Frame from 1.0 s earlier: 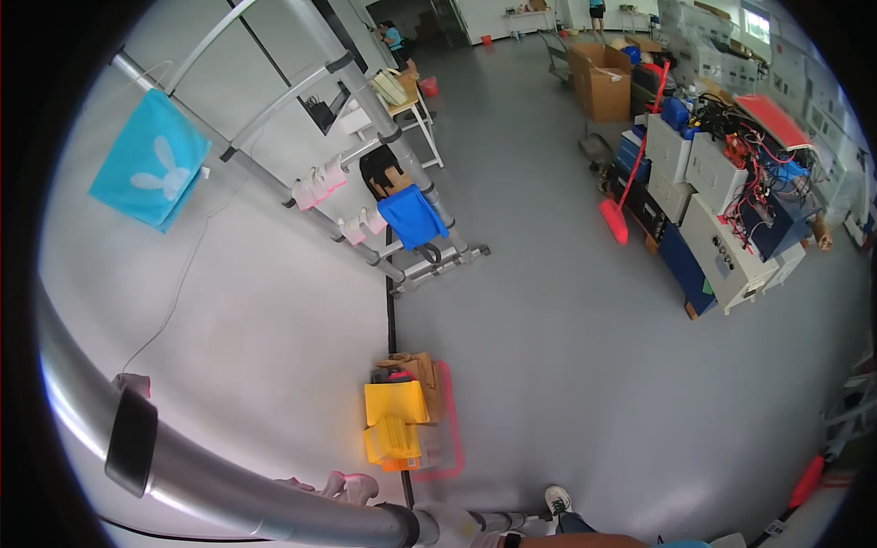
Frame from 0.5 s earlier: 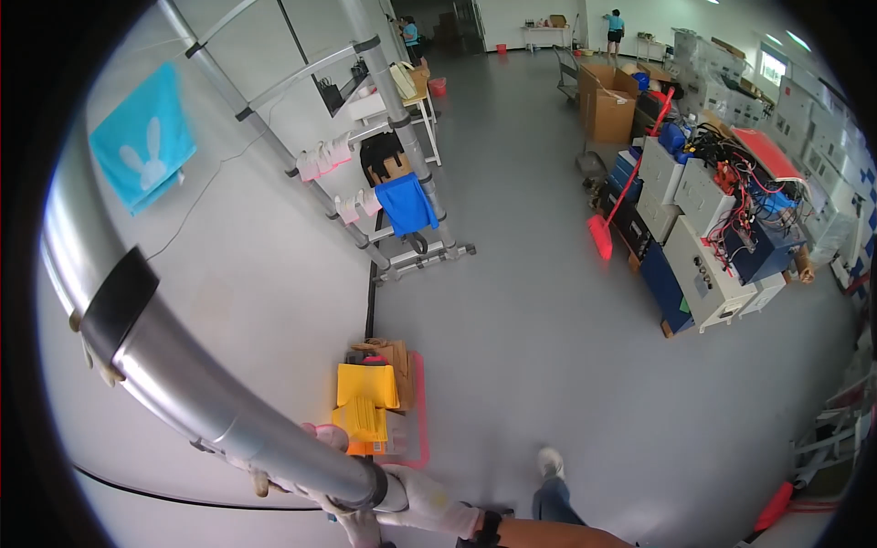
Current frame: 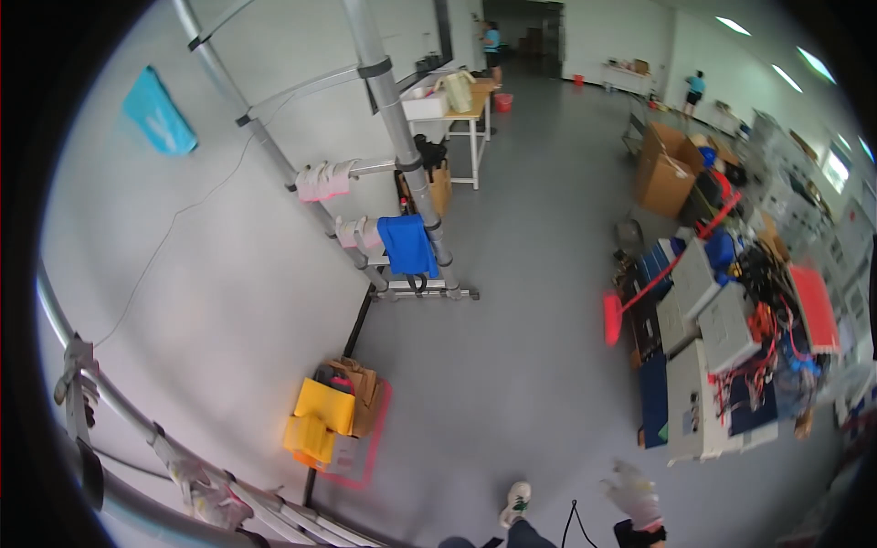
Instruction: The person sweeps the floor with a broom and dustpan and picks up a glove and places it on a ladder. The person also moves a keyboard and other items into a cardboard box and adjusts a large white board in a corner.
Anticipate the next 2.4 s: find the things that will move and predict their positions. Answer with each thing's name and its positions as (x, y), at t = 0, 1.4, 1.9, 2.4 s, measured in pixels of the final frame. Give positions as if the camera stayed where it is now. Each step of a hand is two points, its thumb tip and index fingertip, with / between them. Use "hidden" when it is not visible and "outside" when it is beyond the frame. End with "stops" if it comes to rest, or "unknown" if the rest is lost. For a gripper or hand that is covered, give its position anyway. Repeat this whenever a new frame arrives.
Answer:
silver telescopic ladder with gloves and blue cloth: (349, 158) (362, 165) (355, 195) (349, 204)
left hand: (385, 542)/(387, 542) (396, 135)/(362, 154) (398, 140)/(369, 152) (387, 156)/(360, 168)
right hand: (603, 486)/(616, 461) (442, 206)/(423, 194) (430, 220)/(407, 216) (421, 230)/(400, 224)

